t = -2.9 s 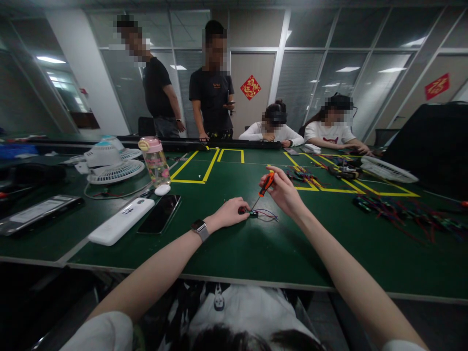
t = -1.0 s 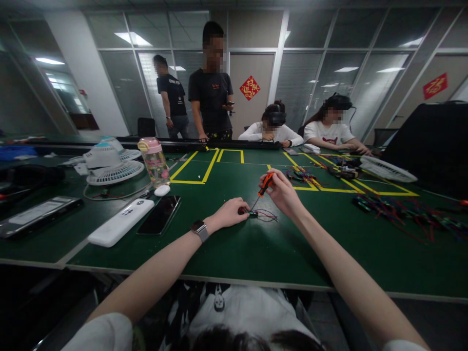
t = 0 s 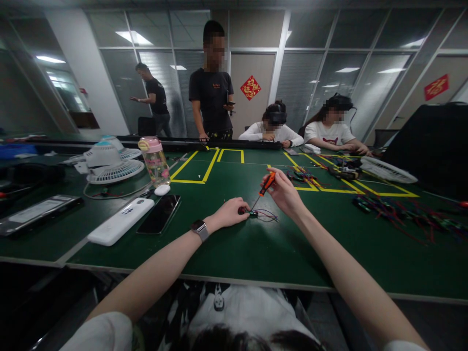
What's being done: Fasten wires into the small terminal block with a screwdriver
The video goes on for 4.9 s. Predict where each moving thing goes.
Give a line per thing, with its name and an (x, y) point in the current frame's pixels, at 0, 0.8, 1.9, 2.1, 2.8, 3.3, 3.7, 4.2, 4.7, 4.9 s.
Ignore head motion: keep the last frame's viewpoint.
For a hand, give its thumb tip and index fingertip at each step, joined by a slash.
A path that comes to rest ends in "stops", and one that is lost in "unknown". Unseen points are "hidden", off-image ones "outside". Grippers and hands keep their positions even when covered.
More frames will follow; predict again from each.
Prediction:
right hand: (275, 174)/(270, 172) (274, 175)/(270, 174) (272, 174)/(267, 172) (273, 174)/(268, 175) (273, 175)/(271, 174) (274, 175)/(270, 174) (276, 173)/(273, 172) (272, 176)/(268, 173) (273, 175)/(268, 172) (265, 181)/(264, 179)

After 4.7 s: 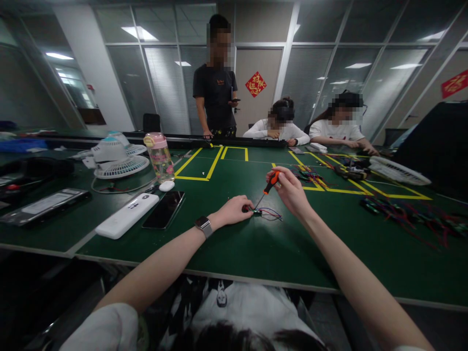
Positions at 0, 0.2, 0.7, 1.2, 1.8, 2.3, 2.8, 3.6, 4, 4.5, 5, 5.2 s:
right hand: (278, 174)/(273, 170) (271, 179)/(269, 177) (270, 180)/(266, 175) (273, 177)/(270, 175) (275, 178)/(271, 175) (278, 174)/(274, 172) (273, 178)/(269, 171) (280, 176)/(273, 173) (266, 186)/(265, 175) (273, 179)/(273, 173) (275, 176)/(278, 169) (276, 177)/(273, 171)

